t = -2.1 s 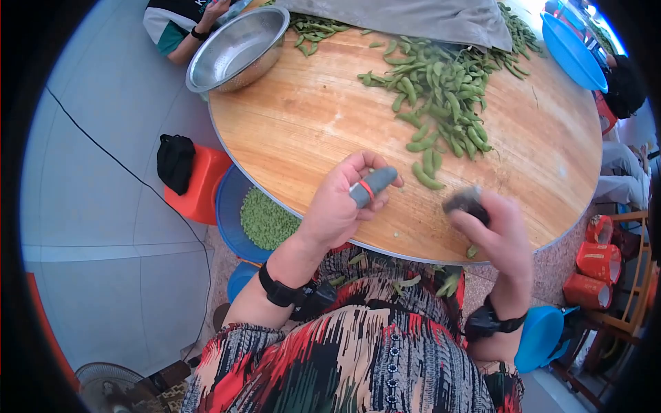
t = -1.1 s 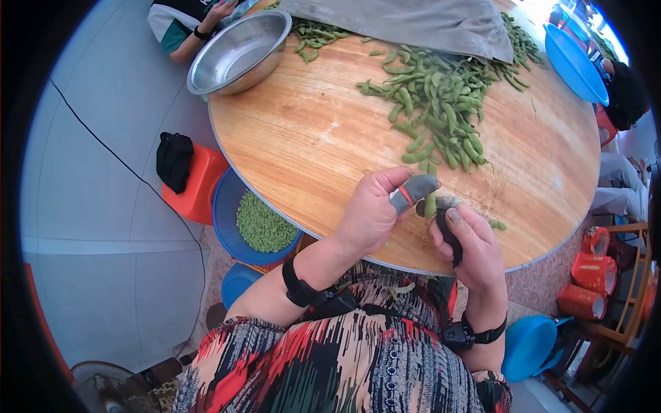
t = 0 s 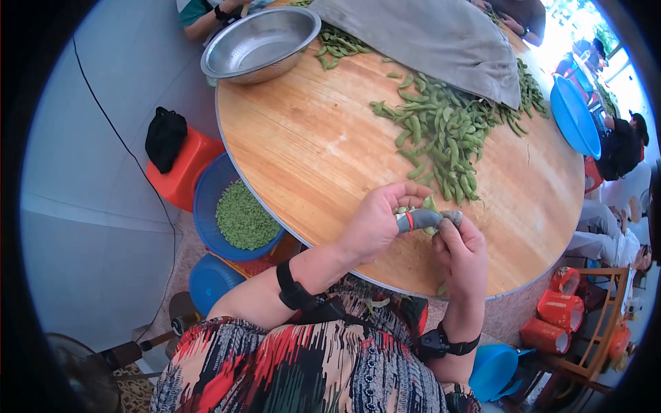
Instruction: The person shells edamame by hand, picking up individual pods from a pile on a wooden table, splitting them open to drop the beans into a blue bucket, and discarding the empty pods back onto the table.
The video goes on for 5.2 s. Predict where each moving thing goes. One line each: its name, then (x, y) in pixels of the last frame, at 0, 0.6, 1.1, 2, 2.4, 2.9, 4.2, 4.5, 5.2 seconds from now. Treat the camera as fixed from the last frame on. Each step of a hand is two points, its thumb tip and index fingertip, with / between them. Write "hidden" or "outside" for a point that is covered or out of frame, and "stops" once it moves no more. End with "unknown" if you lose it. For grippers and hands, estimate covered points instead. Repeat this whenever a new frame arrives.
green edamame pod: hidden (431, 233) (433, 248) hidden hidden hidden hidden hidden hidden
green edamame pod: hidden hidden hidden hidden hidden hidden (433, 239) (434, 247) (433, 213)
handful of shelled beans: (404, 210) (410, 231) (406, 224) (397, 211) (398, 205) (419, 220) (405, 221) (407, 221) (412, 220)
left hand: (430, 213)/(431, 194) (432, 239)/(439, 200) (429, 233)/(432, 226) (425, 222)/(428, 207) (422, 212)/(420, 203) (440, 234)/(441, 223) (436, 230)/(437, 225) (436, 242)/(437, 238) (434, 229)/(440, 212)
right hand: (443, 223)/(437, 231) (448, 228)/(442, 226) (454, 232)/(449, 233) (440, 217)/(432, 228) (438, 226)/(431, 247) (441, 238)/(435, 251) (448, 247)/(439, 261) (443, 247)/(435, 254) (436, 238)/(435, 244)

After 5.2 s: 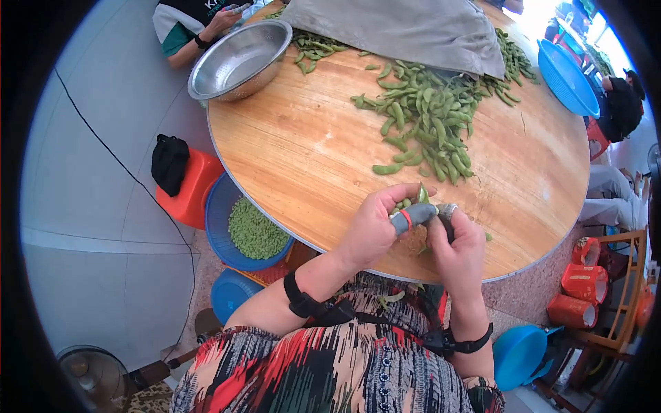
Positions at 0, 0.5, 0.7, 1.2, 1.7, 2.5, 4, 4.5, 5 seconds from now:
green edamame pod: (422, 195) (410, 184) (408, 177) hidden hidden hidden hidden hidden hidden
green edamame pod: (387, 169) (387, 169) (387, 169) (387, 169) (387, 169) (387, 169) (419, 224) (408, 196) hidden
handful of shelled beans: (402, 204) (389, 192) (389, 194) (388, 197) (390, 211) hidden hidden hidden hidden
left hand: (424, 211)/(430, 193) (412, 192)/(416, 172) (405, 187)/(413, 168) (389, 174)/(405, 158) (422, 213)/(432, 188) (221, 199)/(219, 186) (429, 220)/(426, 218) (391, 198)/(404, 186) (394, 248)/(416, 247)
right hand: (430, 220)/(429, 227) (423, 204)/(426, 212) (414, 200)/(417, 206) (421, 191)/(422, 189) (434, 194)/(428, 184) (403, 199)/(406, 181) (429, 224)/(421, 236) (421, 194)/(419, 207) (434, 183)/(447, 188)

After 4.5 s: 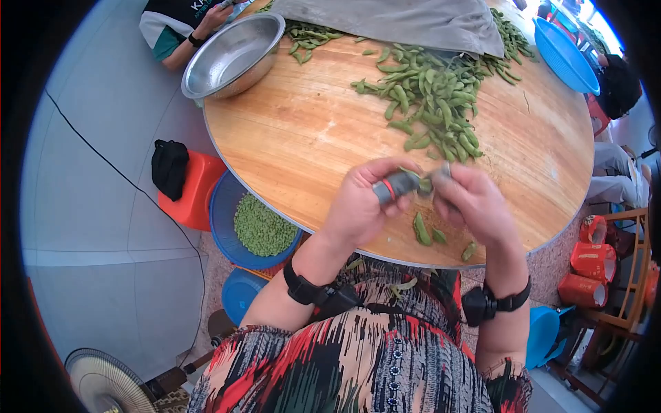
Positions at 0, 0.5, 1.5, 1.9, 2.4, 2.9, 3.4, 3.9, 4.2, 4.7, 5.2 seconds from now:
green edamame pod: hidden hidden (435, 183) (427, 192) (421, 171) hidden hidden hidden hidden hidden hidden
left hand: (402, 182)/(415, 169) (409, 234)/(431, 232) (428, 202)/(437, 187) (442, 208)/(442, 197) (421, 180)/(434, 164) (426, 239)/(456, 227) (394, 172)/(399, 162) (436, 187)/(437, 182) (440, 187)/(440, 182) (439, 188)/(443, 176) (444, 183)/(449, 167)
right hand: (433, 177)/(432, 191) (444, 165)/(457, 170) (451, 205)/(437, 211) (443, 202)/(437, 210) (445, 172)/(447, 166) (462, 219)/(453, 227) (437, 204)/(445, 193) (455, 200)/(446, 222) (454, 198)/(444, 211) (455, 187)/(446, 197) (460, 181)/(463, 176)

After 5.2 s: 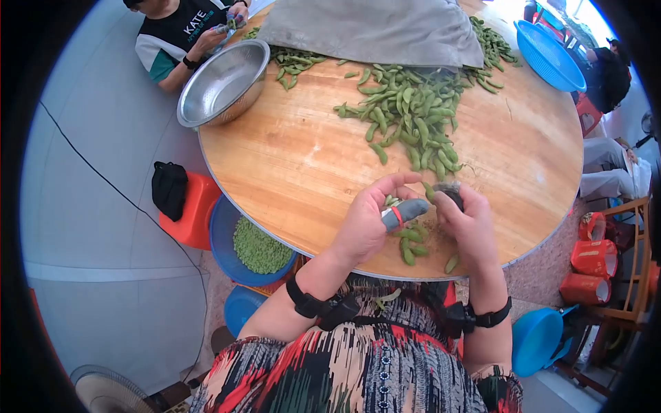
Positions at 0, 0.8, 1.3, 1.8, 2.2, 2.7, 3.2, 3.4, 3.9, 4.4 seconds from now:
green edamame pod: (430, 192) (419, 208) (419, 202) hidden hidden hidden hidden hidden hidden hidden
green edamame pod: hidden hidden hidden hidden hidden (427, 231) (423, 234) (421, 236) (417, 210) (427, 231)
left hand: (417, 201)/(423, 184) (413, 202)/(416, 203) (420, 214)/(421, 200) (402, 211)/(408, 205) (406, 231)/(416, 220) (419, 217)/(428, 210) (416, 219)/(422, 214) (412, 226)/(420, 223) (415, 216)/(411, 206) (419, 228)/(423, 225)
right hand: (436, 197)/(440, 191) (430, 211)/(423, 224) (430, 209)/(429, 212) (426, 184)/(435, 181) (422, 189)/(431, 190) (436, 225)/(428, 231) (434, 226)/(422, 233) (432, 230)/(419, 239) (429, 218)/(423, 228) (437, 197)/(444, 194)

